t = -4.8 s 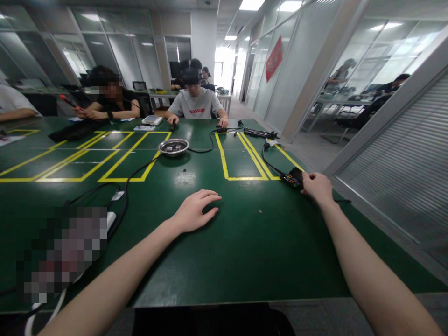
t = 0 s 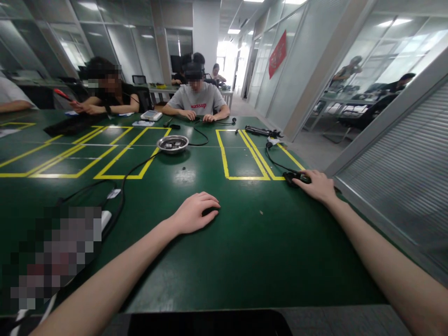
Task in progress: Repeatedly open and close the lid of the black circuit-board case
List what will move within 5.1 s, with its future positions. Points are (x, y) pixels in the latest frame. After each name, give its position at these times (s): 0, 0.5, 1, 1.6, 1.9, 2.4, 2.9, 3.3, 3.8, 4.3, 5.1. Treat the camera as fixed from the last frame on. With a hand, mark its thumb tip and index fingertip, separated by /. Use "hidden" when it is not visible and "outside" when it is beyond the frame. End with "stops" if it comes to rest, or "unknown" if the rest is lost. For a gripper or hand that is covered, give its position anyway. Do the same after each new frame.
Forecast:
green circuit board with power cords: (303, 176) (239, 188) (196, 210) (206, 209) (204, 211) (194, 210) (203, 206) (204, 204) (205, 203) (203, 216) (203, 217)
black plastic case base: (290, 178) (231, 195) (185, 232) (185, 232) (185, 232) (185, 232) (202, 223) stops
black plastic case lid: (305, 179) (241, 190) (199, 215) (195, 212) (194, 204) (204, 198) stops
left hand: (217, 212)/(221, 212) (215, 206)/(219, 201) (200, 197)/(193, 203) (189, 215)/(193, 211) (189, 214)/(196, 203) (200, 223)/(200, 211) (211, 212)/(212, 200) (194, 207)/(193, 206) (190, 205)/(189, 204) (188, 217)/(186, 213) (189, 221)/(186, 217)
right hand: (292, 178)/(296, 174) (235, 191)/(231, 183) (189, 221)/(185, 205) (214, 213)/(209, 210) (208, 214)/(207, 213) (200, 219)/(196, 220) (220, 205)/(218, 206) (222, 202)/(218, 203) (223, 196)/(221, 202) (220, 208)/(219, 214) (219, 213)/(219, 218)

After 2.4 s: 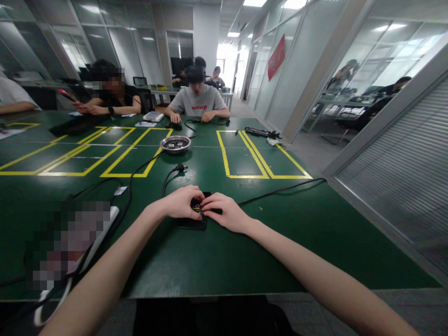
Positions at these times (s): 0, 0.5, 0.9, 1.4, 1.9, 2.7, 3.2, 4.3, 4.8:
green circuit board with power cords: (197, 206) (206, 202) (206, 200) (208, 199) (206, 211) (206, 213) (207, 214) (208, 208) (208, 208)
black plastic case base: (193, 223) (206, 216) stops
black plastic case lid: (206, 195) (206, 195) (206, 195) (206, 195) (206, 195) (206, 195) (206, 195) (208, 195) (212, 204)
left hand: (202, 219)/(203, 208) (213, 208)/(214, 197) (196, 204)/(196, 203) (193, 202)/(193, 201) (192, 213)/(190, 210) (192, 217)/(189, 213) (192, 216)/(190, 214) (199, 208)/(204, 185) (199, 210)/(199, 198)
right hand: (203, 215)/(200, 216) (222, 203)/(219, 203) (223, 199)/(220, 200) (225, 193)/(223, 199) (222, 205)/(221, 210) (221, 210)/(221, 214) (218, 210)/(225, 215) (218, 198)/(212, 188) (214, 209)/(209, 204)

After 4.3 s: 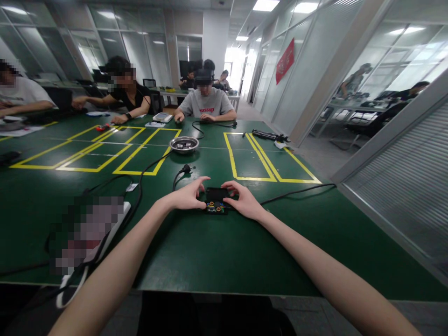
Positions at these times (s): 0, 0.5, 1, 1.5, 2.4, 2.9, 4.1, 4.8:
green circuit board with power cords: (216, 207) (216, 207) hidden hidden hidden hidden (302, 179) (302, 180)
black plastic case base: (216, 212) (216, 212) (217, 211) (214, 205) (221, 207) (220, 206) (297, 182) (299, 183)
black plastic case lid: (218, 194) (222, 202) (220, 205) (214, 201) (221, 202) (220, 201) (303, 174) (308, 177)
left hand: (206, 207)/(212, 185) (207, 209)/(206, 198) (205, 218)/(210, 202) (210, 211)/(215, 203) (216, 209)/(216, 204) (221, 209)/(219, 201) (220, 205)/(228, 199) (220, 207)/(226, 200)
right hand: (225, 198)/(219, 188) (222, 209)/(216, 204) (220, 214)/(214, 205) (215, 210)/(211, 200) (221, 210)/(216, 200) (226, 203)/(221, 200) (296, 175)/(300, 177) (293, 179)/(301, 178)

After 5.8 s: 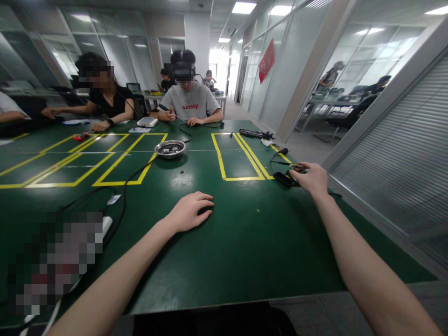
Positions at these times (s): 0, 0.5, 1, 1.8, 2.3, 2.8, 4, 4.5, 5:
green circuit board with power cords: (298, 170) (290, 175) (260, 182) (216, 211) (218, 214) (218, 225) (214, 215) stops
black plastic case base: (283, 179) (275, 180) (251, 187) (219, 232) (219, 232) (219, 232) (214, 219) stops
left hand: (210, 211)/(214, 208) (211, 211)/(214, 209) (211, 210)/(216, 203) (205, 212)/(210, 207) (210, 223)/(200, 218) (212, 238)/(202, 229) (207, 214)/(206, 212) (205, 210)/(203, 199) (207, 215)/(205, 206)
right hand: (287, 171)/(292, 166) (277, 175)/(286, 176) (249, 188)/(253, 180) (226, 215)/(221, 211) (231, 209)/(230, 213) (231, 223)/(230, 225) (221, 209)/(225, 209) (221, 208)/(214, 191) (224, 208)/(217, 206)

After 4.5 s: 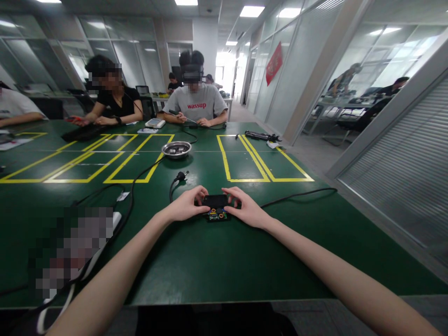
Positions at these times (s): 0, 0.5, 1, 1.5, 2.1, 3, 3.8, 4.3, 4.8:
black plastic case base: (218, 219) (218, 219) (219, 220) (217, 217) (218, 215) (221, 210) (295, 178) (292, 180) (290, 182)
black plastic case lid: (216, 201) (219, 206) (224, 214) (220, 211) (218, 210) (221, 204) (295, 173) (297, 173) (299, 173)
left hand: (210, 210)/(208, 199) (211, 215)/(210, 206) (212, 225)/(217, 210) (214, 221)/(216, 211) (223, 217)/(220, 210) (220, 210)/(220, 199) (218, 211)/(224, 204) (218, 211)/(223, 206) (218, 212)/(222, 208)
right hand: (225, 208)/(218, 192) (229, 209)/(222, 206) (228, 222)/(226, 218) (223, 222)/(217, 211) (224, 216)/(216, 208) (228, 214)/(217, 197) (288, 177)/(296, 174) unknown

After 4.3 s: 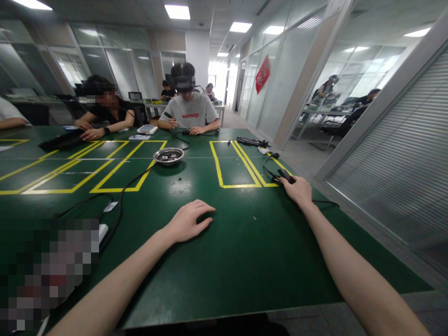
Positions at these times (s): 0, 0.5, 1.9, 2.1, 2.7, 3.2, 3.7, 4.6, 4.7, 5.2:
green circuit board with power cords: (212, 224) (212, 224) hidden hidden (224, 211) (215, 226) (212, 224) (211, 219) (210, 218) (209, 208)
black plastic case base: (283, 185) (281, 187) hidden hidden (222, 224) (215, 254) (210, 245) (206, 237) (206, 236) (212, 235)
black plastic case lid: (287, 178) (289, 178) hidden hidden (224, 204) (217, 214) (212, 207) (211, 204) stops
left hand: (211, 219)/(216, 213) (211, 220)/(216, 215) (211, 220)/(215, 219) (211, 220)/(215, 220) (215, 229)/(216, 209) (209, 231)/(209, 225) (205, 226)/(206, 221) (205, 220)/(203, 217) (205, 220)/(204, 216) (198, 212)/(201, 213)

